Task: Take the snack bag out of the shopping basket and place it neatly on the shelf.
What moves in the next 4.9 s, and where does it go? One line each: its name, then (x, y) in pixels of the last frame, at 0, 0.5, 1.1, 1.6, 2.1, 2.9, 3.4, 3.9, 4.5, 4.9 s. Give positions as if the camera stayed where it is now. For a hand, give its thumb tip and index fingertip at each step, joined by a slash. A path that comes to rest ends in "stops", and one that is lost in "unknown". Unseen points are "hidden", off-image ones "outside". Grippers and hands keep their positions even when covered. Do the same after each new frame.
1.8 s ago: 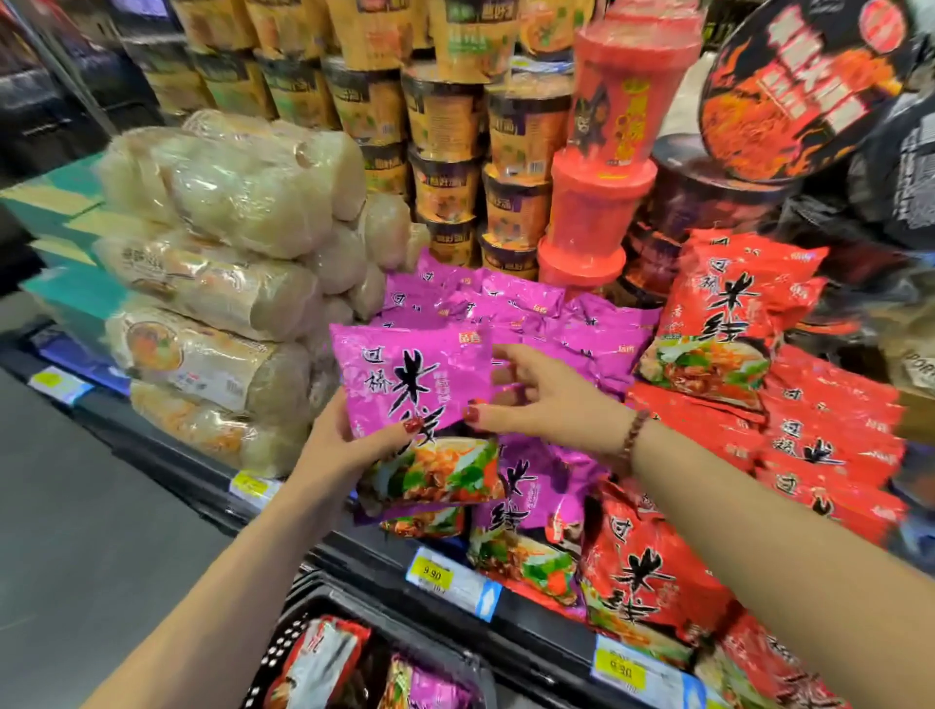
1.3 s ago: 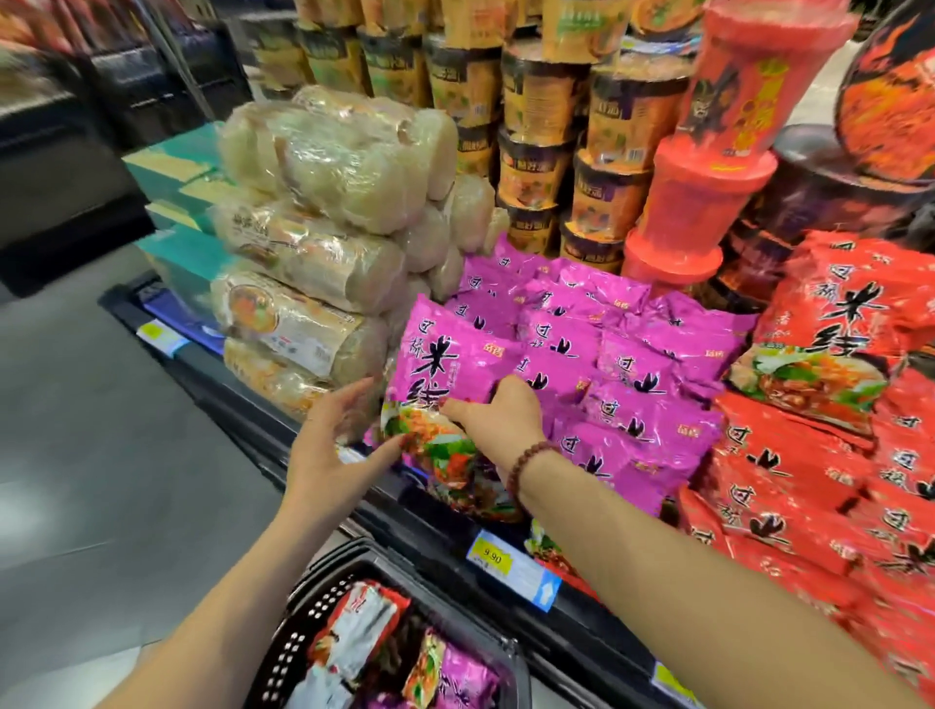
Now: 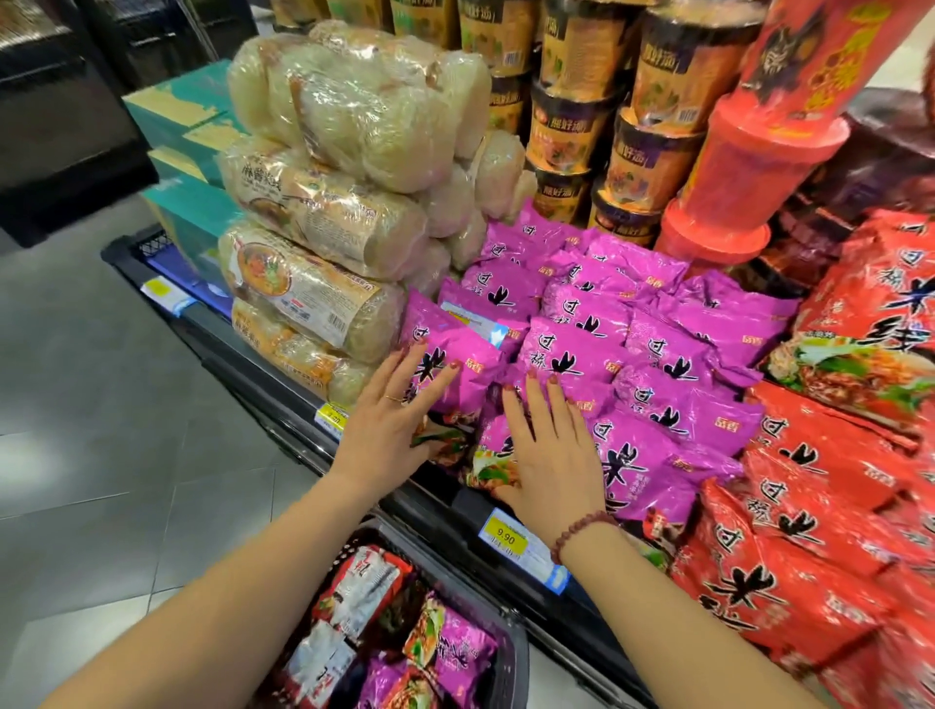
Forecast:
red noodle bag: hidden outside outside outside outside (354, 657) (263, 637) (261, 634) (250, 625) (281, 670)
red noodle bag: (361, 589) (361, 589) (361, 589) (361, 589) (361, 589) (361, 589) (365, 585) (357, 596) (352, 627) (409, 697)
left hand: (439, 449)/(447, 364) (418, 448)/(440, 382) (305, 633)/(327, 579) (329, 685)/(339, 638) outside/(350, 657) (318, 682)/(320, 643) (268, 658)/(259, 647) (268, 656)/(254, 646) (245, 664)/(258, 619) outside/(308, 644)
right hand: (493, 504)/(518, 401) (486, 490)/(504, 415) (402, 693)/(424, 633) outside/(441, 694) outside (403, 653)/(416, 640) (345, 586)/(374, 600) (336, 608)/(353, 604) (386, 629)/(353, 640) outside

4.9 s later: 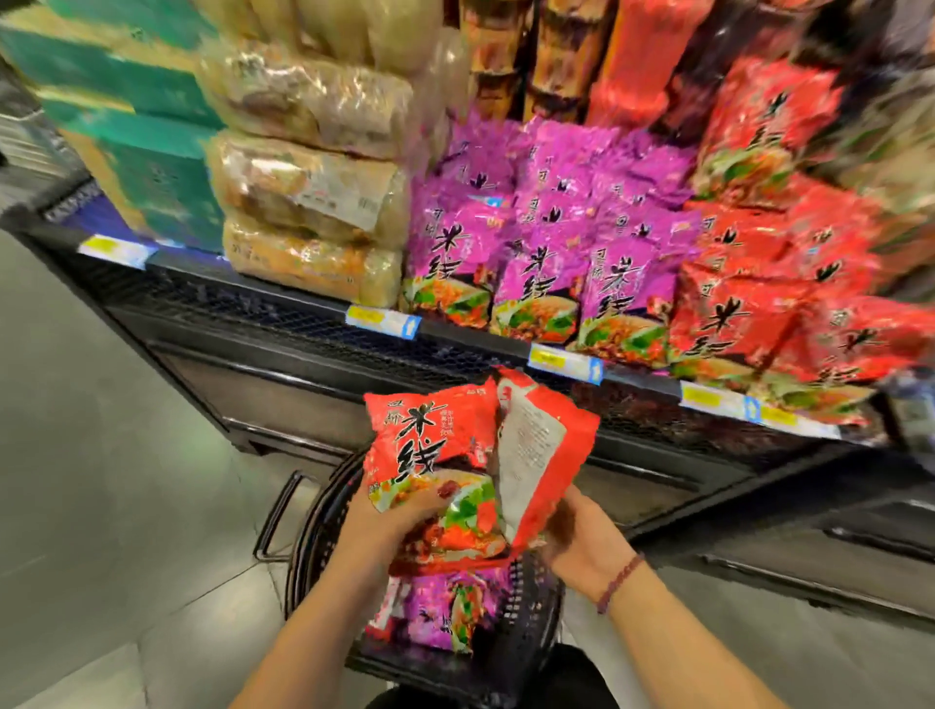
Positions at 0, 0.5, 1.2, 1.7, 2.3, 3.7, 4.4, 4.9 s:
red noodle bag: (434, 471) (569, 430) (728, 194) (720, 183) (737, 172) (864, 159) (869, 165) (869, 165)
red noodle bag: (538, 456) (655, 436) outside (837, 145) (831, 147) (871, 104) (871, 104) hidden
left hand: (456, 508)/(435, 466) (604, 451)/(580, 433) (778, 197)/(680, 225) (760, 185)/(680, 216) (757, 181)/(709, 185) (738, 196)/(763, 141) (529, 308)/(524, 277) (344, 485)/(337, 460)
right hand: (525, 469)/(513, 482) (654, 427)/(637, 415) outside (844, 146)/(844, 157) (792, 171)/(851, 113) (878, 158)/(912, 153) (625, 297)/(634, 251) (462, 486)/(461, 450)

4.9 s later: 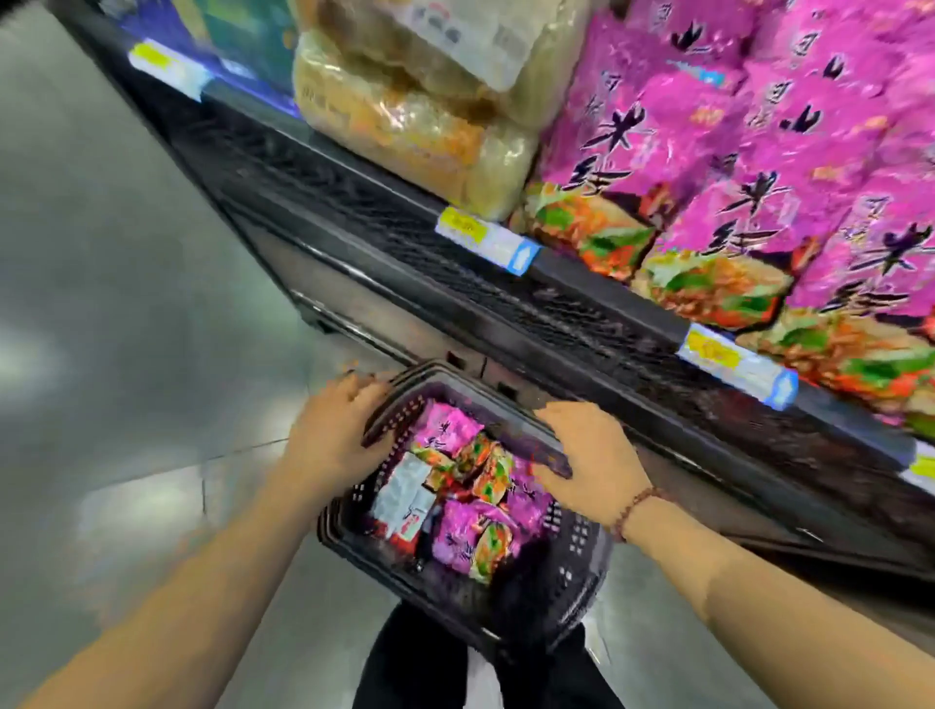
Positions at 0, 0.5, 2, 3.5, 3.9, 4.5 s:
red noodle bag: (403, 500) (403, 500) (419, 489) (398, 510) (395, 483) (571, 354)
purple noodle bag: (443, 439) (443, 439) (443, 439) (537, 482) (644, 505) outside
left hand: (394, 433)/(392, 395) (375, 535)/(357, 495) (419, 499)/(414, 493) (386, 526)/(385, 522) (352, 504)/(381, 491) (569, 386)/(555, 369)
right hand: (531, 472)/(539, 423) (434, 528)/(428, 486) (429, 483)/(421, 496) (529, 512)/(544, 487) (642, 554)/(658, 524) outside

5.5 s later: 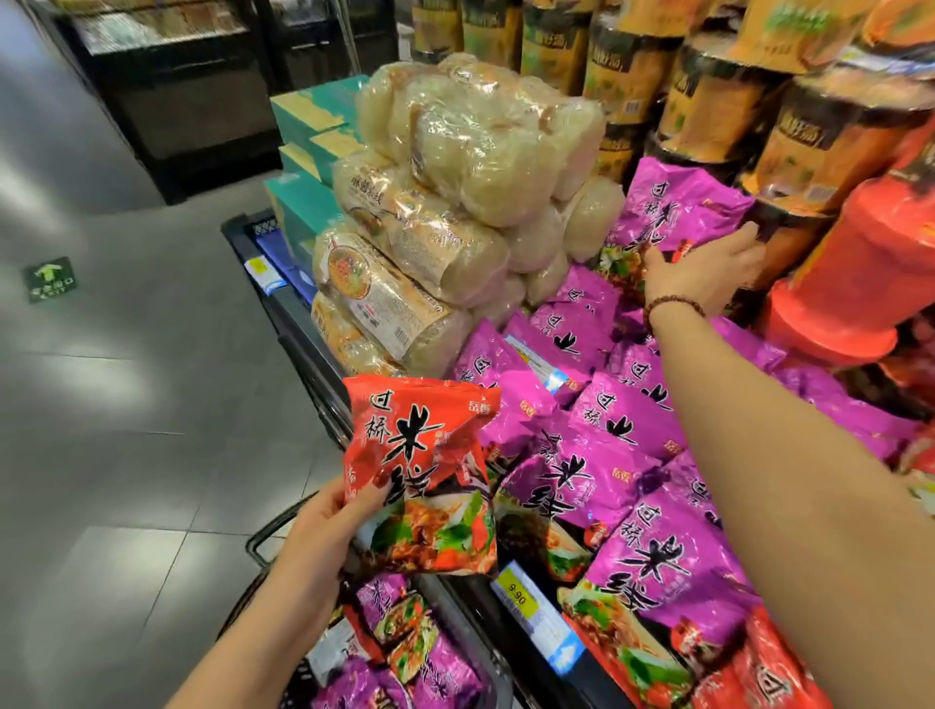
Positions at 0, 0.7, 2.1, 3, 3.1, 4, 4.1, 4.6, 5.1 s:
red noodle bag: (421, 475) (417, 496) outside outside stops
purple noodle bag: outside outside outside outside outside outside outside outside (366, 657)
left hand: (391, 485)/(398, 476) (392, 507)/(403, 492) outside/(839, 668) (521, 645)/(548, 597) (443, 640)/(473, 590) (281, 677)/(288, 648) (288, 676)/(289, 654) (286, 681)/(286, 673) (333, 665)/(329, 634)
right hand: (647, 245)/(741, 236) (617, 307)/(623, 279) outside (740, 650)/(827, 589) (612, 675)/(683, 610) outside/(398, 690) outside/(394, 695) outside/(383, 705) (366, 669)/(375, 660)

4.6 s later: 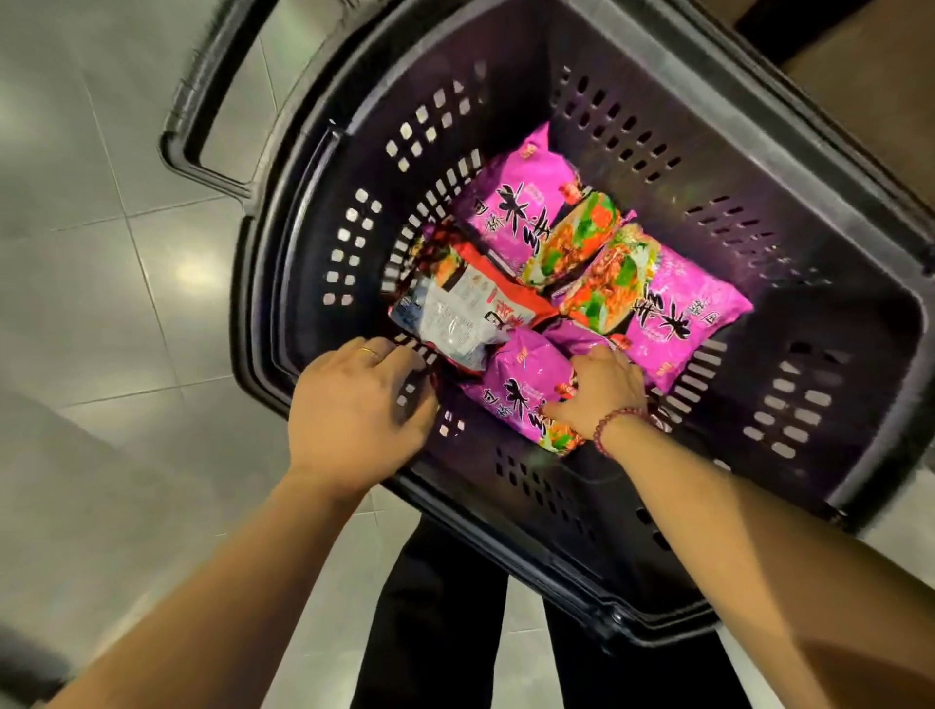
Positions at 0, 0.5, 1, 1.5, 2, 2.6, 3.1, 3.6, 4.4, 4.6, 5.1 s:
purple noodle bag: (538, 390) (585, 314) (510, 289) (503, 293) (501, 314) hidden hidden hidden hidden hidden hidden
purple noodle bag: (653, 300) (653, 300) (653, 300) (688, 322) (744, 357) hidden hidden hidden hidden hidden hidden
left hand: (425, 388)/(414, 374) (524, 347)/(470, 293) (519, 301)/(497, 283) (513, 299)/(491, 284) (517, 331)/(487, 305) unknown
right hand: (540, 403)/(570, 362) (589, 335)/(597, 313) (643, 307)/(631, 322) unknown

